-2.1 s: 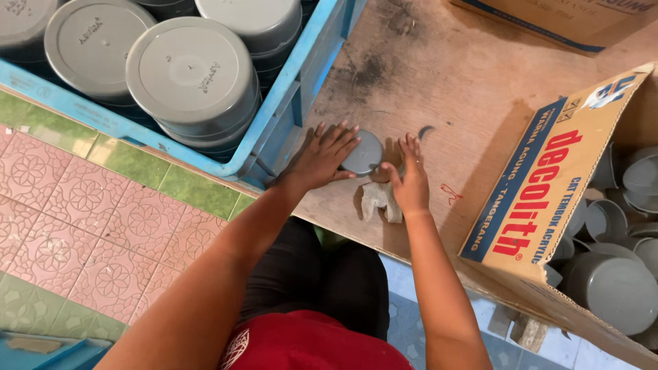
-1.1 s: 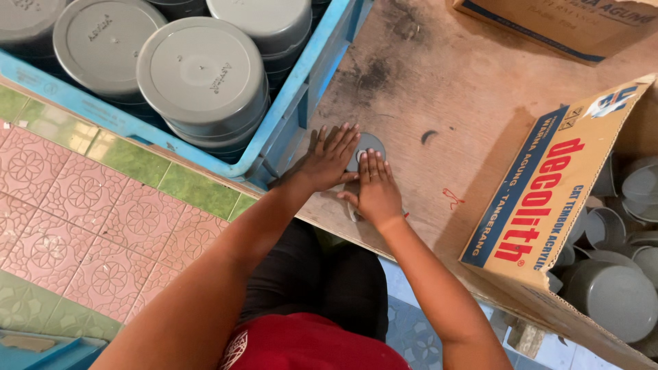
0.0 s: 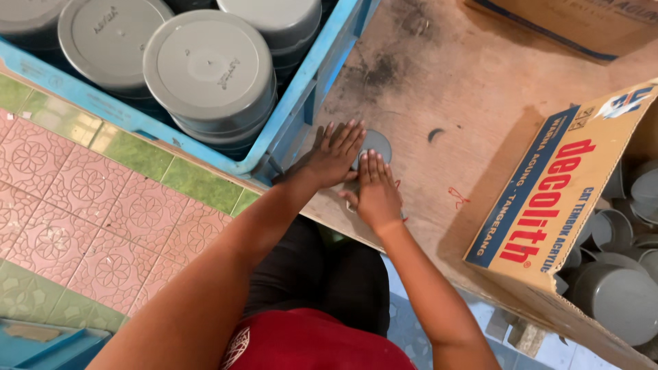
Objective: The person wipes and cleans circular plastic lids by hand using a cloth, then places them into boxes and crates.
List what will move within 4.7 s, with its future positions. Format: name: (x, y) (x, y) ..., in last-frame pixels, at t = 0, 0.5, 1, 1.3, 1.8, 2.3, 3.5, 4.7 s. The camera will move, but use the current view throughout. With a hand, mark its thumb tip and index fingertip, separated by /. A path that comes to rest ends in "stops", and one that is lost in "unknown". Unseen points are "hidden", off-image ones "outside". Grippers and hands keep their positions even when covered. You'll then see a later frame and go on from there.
left hand: (356, 173)/(365, 132) (350, 169)/(366, 121) (345, 169)/(377, 122) (368, 181)/(374, 125) (373, 183)/(374, 123) (368, 188)/(372, 124) (369, 180)/(372, 122) (363, 181)/(367, 122)
right hand: (337, 193)/(364, 156) (342, 184)/(352, 155) (350, 186)/(360, 158) (358, 147)/(371, 129) (365, 160)/(389, 136) (356, 150)/(370, 128) (348, 165)/(353, 143) (349, 168)/(365, 137)

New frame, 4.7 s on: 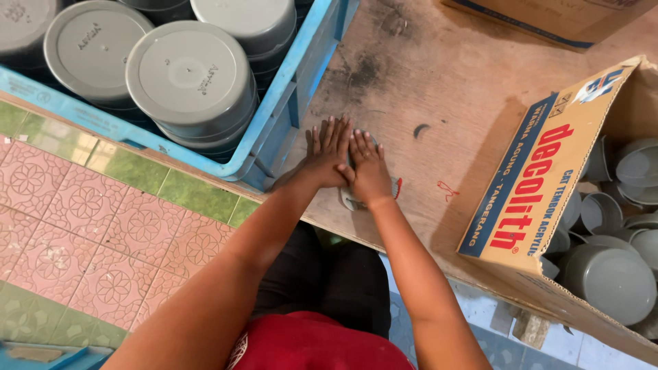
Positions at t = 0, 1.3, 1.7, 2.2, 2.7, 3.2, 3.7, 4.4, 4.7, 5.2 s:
small gray plastic lid: (356, 153) (355, 148) (359, 151) (356, 151) (352, 153) (352, 152) (354, 151) (386, 132) (398, 104) (397, 35)
gray cloth glove rag: (360, 198) (362, 194) (366, 196) (376, 180) stops
left hand: (350, 179)/(350, 121) (359, 176)/(351, 120) (359, 179)/(350, 126) (355, 177)/(355, 123) (351, 178)/(355, 119) (350, 180)/(355, 120) (351, 177)/(355, 124) (380, 168)/(394, 98) (390, 149)/(408, 66) (387, 91)/outside
right hand: (336, 167)/(350, 137) (345, 150)/(362, 124) (351, 169)/(385, 137) (353, 189)/(366, 123) (349, 187)/(359, 118) (352, 188)/(358, 122) (352, 186)/(358, 123) (384, 180)/(396, 100) (396, 161)/(409, 66) (402, 103)/outside

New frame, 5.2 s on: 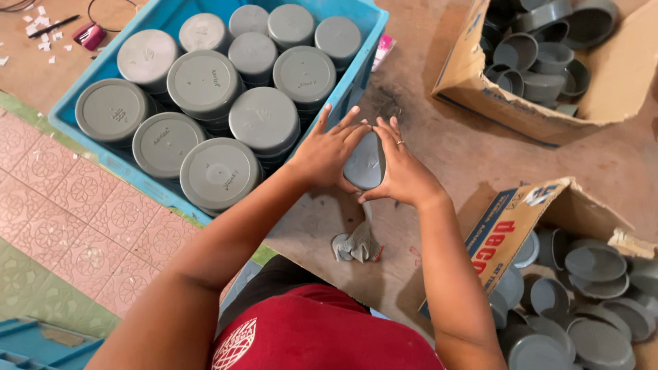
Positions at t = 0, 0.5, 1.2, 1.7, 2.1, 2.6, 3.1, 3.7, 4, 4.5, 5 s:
small gray plastic lid: (364, 160) (310, 101) (247, 26) outside outside (241, 4) (243, 11) stops
left hand: (355, 195)/(367, 129) (313, 141)/(308, 66) (261, 66)/outside (251, 33)/outside (251, 31)/outside (251, 37)/outside (253, 36)/outside (248, 37)/outside (245, 32)/outside (250, 32)/outside (245, 40)/outside
right hand: (363, 207)/(375, 130) (315, 151)/(313, 66) (257, 71)/outside (243, 34)/outside (247, 36)/outside (247, 39)/outside (244, 42)/outside (234, 22)/outside (242, 11)/outside (253, 7)/outside (236, 29)/outside

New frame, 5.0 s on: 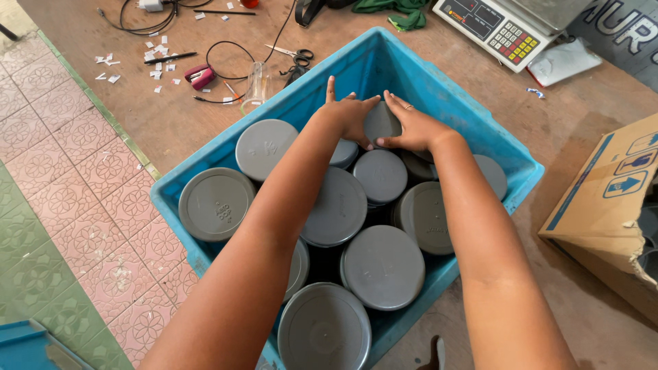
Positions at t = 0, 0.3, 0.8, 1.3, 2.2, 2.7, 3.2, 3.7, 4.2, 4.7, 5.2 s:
left hand: (373, 150)/(378, 97) (368, 149)/(377, 100) (370, 149)/(377, 99) (370, 148)/(377, 98) (396, 149)/(403, 108) (397, 145)/(403, 108) (401, 143)/(403, 104) (404, 143)/(404, 103) (414, 147)/(414, 107) (450, 188)/(450, 139) (451, 230)/(459, 175)
right hand: (372, 143)/(384, 91) (393, 123)/(387, 95) (407, 130)/(414, 101) (405, 130)/(410, 110) (409, 143)/(422, 115) (408, 146)/(421, 120) (408, 151)/(424, 121) (410, 154)/(426, 123) (420, 159)/(435, 127) (440, 185)/(456, 147) (437, 229)/(460, 180)

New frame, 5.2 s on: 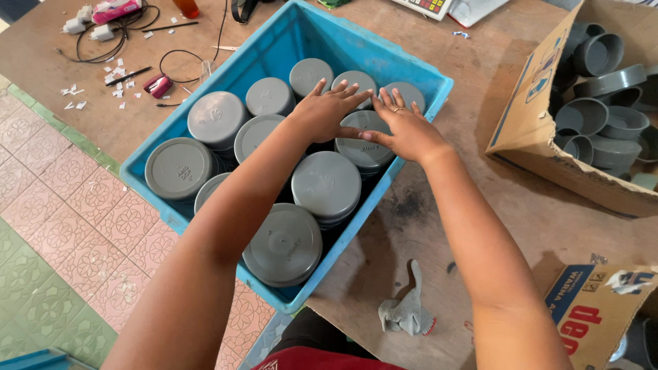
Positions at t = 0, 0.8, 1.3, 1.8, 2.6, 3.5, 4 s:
left hand: (371, 136)/(370, 92) (388, 236)/(397, 179) (405, 345)/(423, 293) (402, 366)/(421, 321) outside outside outside
right hand: (359, 137)/(374, 98) (387, 239)/(398, 180) (396, 361)/(425, 295) outside/(422, 323) outside outside outside

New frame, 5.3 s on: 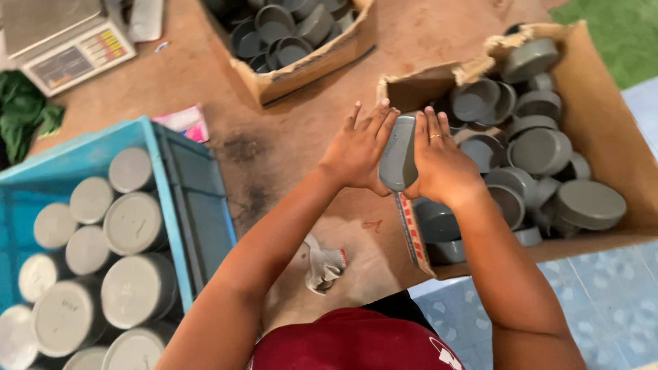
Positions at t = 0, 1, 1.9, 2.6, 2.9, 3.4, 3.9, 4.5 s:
gray cloth glove rag: (325, 267) (325, 267) (320, 279) (321, 269) (328, 282) (330, 267) (330, 260) (330, 281)
wide gray plastic lid: (400, 153) (295, 203) (300, 220) (309, 259) stops
left hand: (384, 199)/(394, 111) (305, 231)/(282, 183) (309, 247)/(280, 206) (321, 285)/(287, 246) (324, 282)/(289, 243) (314, 280)/(289, 241) stops
right hand: (401, 198)/(424, 117) (314, 229)/(299, 176) (322, 268)/(314, 254) (309, 270)/(306, 247) (322, 292)/(322, 260) (299, 273)/(302, 239) (302, 266)/(306, 229) (309, 294)/(310, 256)

